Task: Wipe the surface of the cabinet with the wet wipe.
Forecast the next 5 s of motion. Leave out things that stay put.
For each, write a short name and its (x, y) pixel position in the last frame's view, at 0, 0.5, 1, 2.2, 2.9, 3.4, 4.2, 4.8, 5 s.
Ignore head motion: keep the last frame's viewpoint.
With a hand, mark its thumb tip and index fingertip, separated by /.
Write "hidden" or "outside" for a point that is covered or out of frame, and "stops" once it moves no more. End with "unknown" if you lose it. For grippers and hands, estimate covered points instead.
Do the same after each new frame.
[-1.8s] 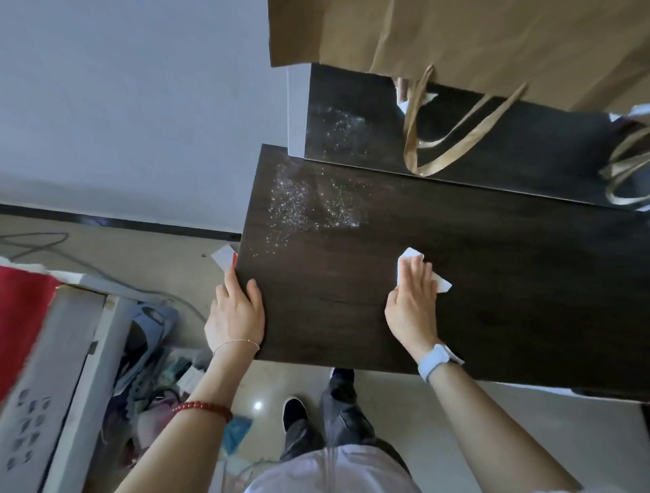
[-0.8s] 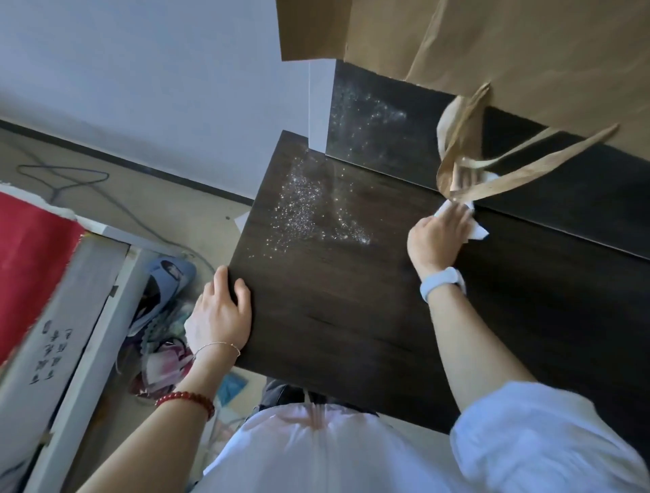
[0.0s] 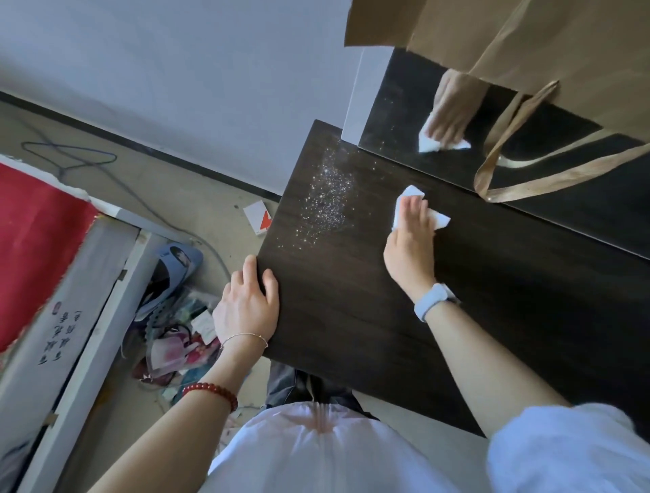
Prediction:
white wet wipe: (417, 207) (381, 195) (374, 165) (336, 194) (313, 233) (304, 217) (303, 277) (348, 173) (457, 202)
left hand: (265, 269)/(251, 256) (265, 269)/(253, 257) (265, 268)/(252, 255) (266, 268)/(252, 254) (266, 268)/(253, 253) (261, 270)/(251, 253) (244, 268)/(259, 266) (278, 236)/(264, 219) (277, 235)/(264, 217)
right hand: (402, 235)/(401, 202) (375, 228)/(369, 191) (359, 193)/(354, 162) (336, 226)/(320, 203) (317, 272)/(298, 247) (304, 253)/(285, 228) (299, 317)/(287, 288) (332, 196)/(329, 175) (430, 210)/(449, 191)

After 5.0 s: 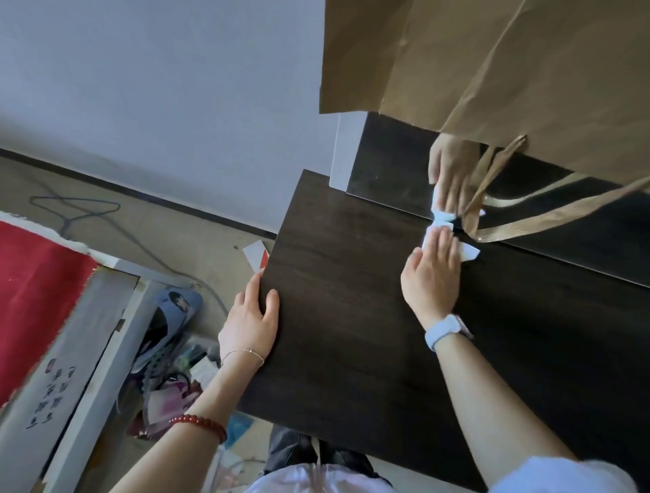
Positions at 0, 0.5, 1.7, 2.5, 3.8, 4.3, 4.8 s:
white wet wipe: (449, 241) (322, 184) (501, 454) (548, 371) (478, 254) (308, 332) (378, 423)
left hand: (269, 285)/(256, 266) (272, 291)/(261, 265) (395, 444)/(391, 396) (441, 377)/(439, 339) (397, 327)/(385, 300) (245, 400)/(230, 364) (305, 426)/(295, 383)
right hand: (423, 250)/(440, 230) (285, 200)/(314, 178) (478, 488)/(472, 439) (524, 391)/(517, 358) (451, 275)/(449, 246) (302, 373)/(283, 337) (382, 477)/(354, 423)

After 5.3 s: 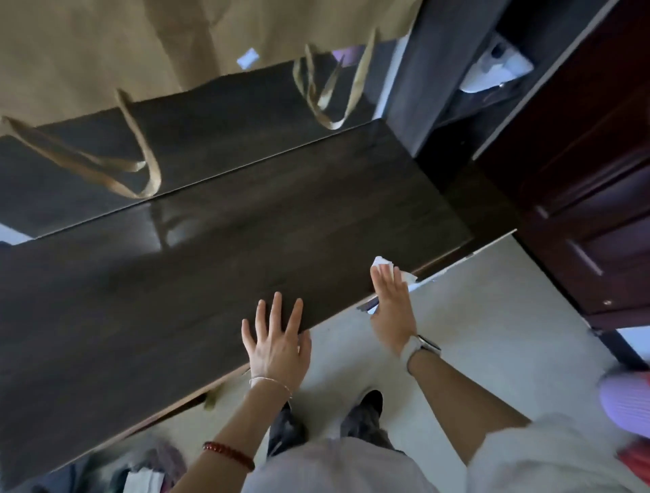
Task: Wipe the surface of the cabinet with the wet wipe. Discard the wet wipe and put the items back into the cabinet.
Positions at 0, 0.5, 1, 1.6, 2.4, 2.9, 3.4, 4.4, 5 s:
white wet wipe: (391, 270) (481, 233) outside outside hidden hidden hidden hidden hidden
small clear bottle with black cap: (495, 57) (495, 57) (495, 57) (495, 57) (495, 57) (495, 57) (495, 57) (495, 57) (476, 114)
clear plastic case: hidden (508, 52) (508, 52) (508, 52) (508, 52) (508, 52) (508, 52) (508, 52) (534, 43)
left hand: (306, 330)/(297, 302) (407, 290)/(391, 270) (624, 257)/(608, 251) outside outside outside outside (551, 65)/(536, 35) (491, 66)/(485, 47)
right hand: (381, 301)/(375, 263) (474, 252)/(472, 226) outside outside outside outside outside (563, 62)/(556, 51) (524, 80)/(523, 76)

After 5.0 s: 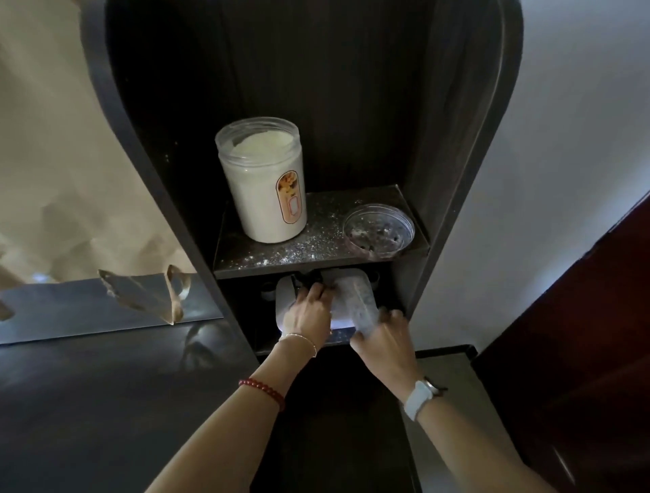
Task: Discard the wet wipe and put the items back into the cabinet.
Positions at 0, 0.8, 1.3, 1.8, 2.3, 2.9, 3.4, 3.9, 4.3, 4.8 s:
small clear bottle with black cap: (280, 377) (229, 446) (226, 423) (194, 382) (227, 330) (241, 323) stops
clear plastic case: (359, 301) (326, 435) stops
black ink bottle: (304, 284) (304, 284) (304, 284) (304, 284) (304, 284) (304, 284) (303, 284) (358, 305) (364, 315) (366, 400)
white jewelry box with gold clasp: (327, 308) (327, 308) (327, 308) (327, 308) (327, 308) (327, 308) (327, 308) (319, 303) (322, 310) (300, 382)
left hand: (325, 307)/(330, 284) (239, 451)/(229, 431) (235, 429)/(227, 409) (199, 387)/(198, 368) (229, 334)/(229, 322) (226, 337)/(227, 318) (227, 358)/(228, 342) (303, 337)/(276, 311) (313, 332)/(276, 320) (277, 400)/(249, 389)
right hand: (358, 333)/(372, 323) (354, 435)/(337, 412) (314, 426)/(309, 398) (239, 365)/(258, 329) (261, 382)/(263, 339) (257, 369)/(259, 340) (283, 285)/(325, 277) (341, 310)/(369, 309) (349, 319)/(370, 311) (343, 406)/(358, 390)

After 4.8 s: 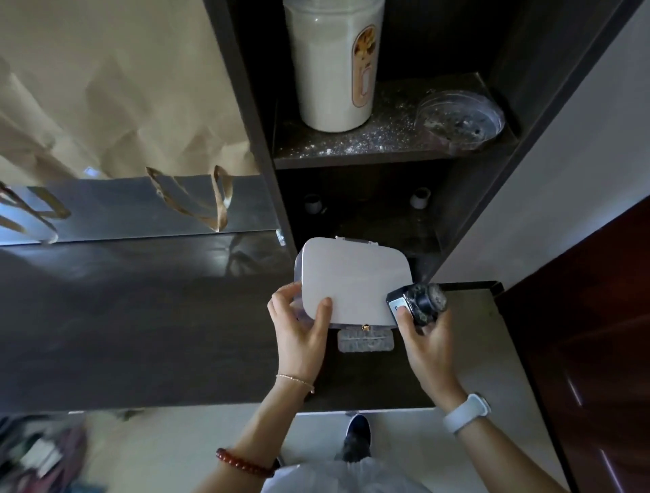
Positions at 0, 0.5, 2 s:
black ink bottle: (416, 304) (186, 380) outside
white jewelry box with gold clasp: (353, 283) (93, 384) outside
left hand: (333, 295)/(305, 283) (39, 388)/(31, 383) outside
right hand: (392, 309)/(408, 295) (167, 393)/(185, 369) outside

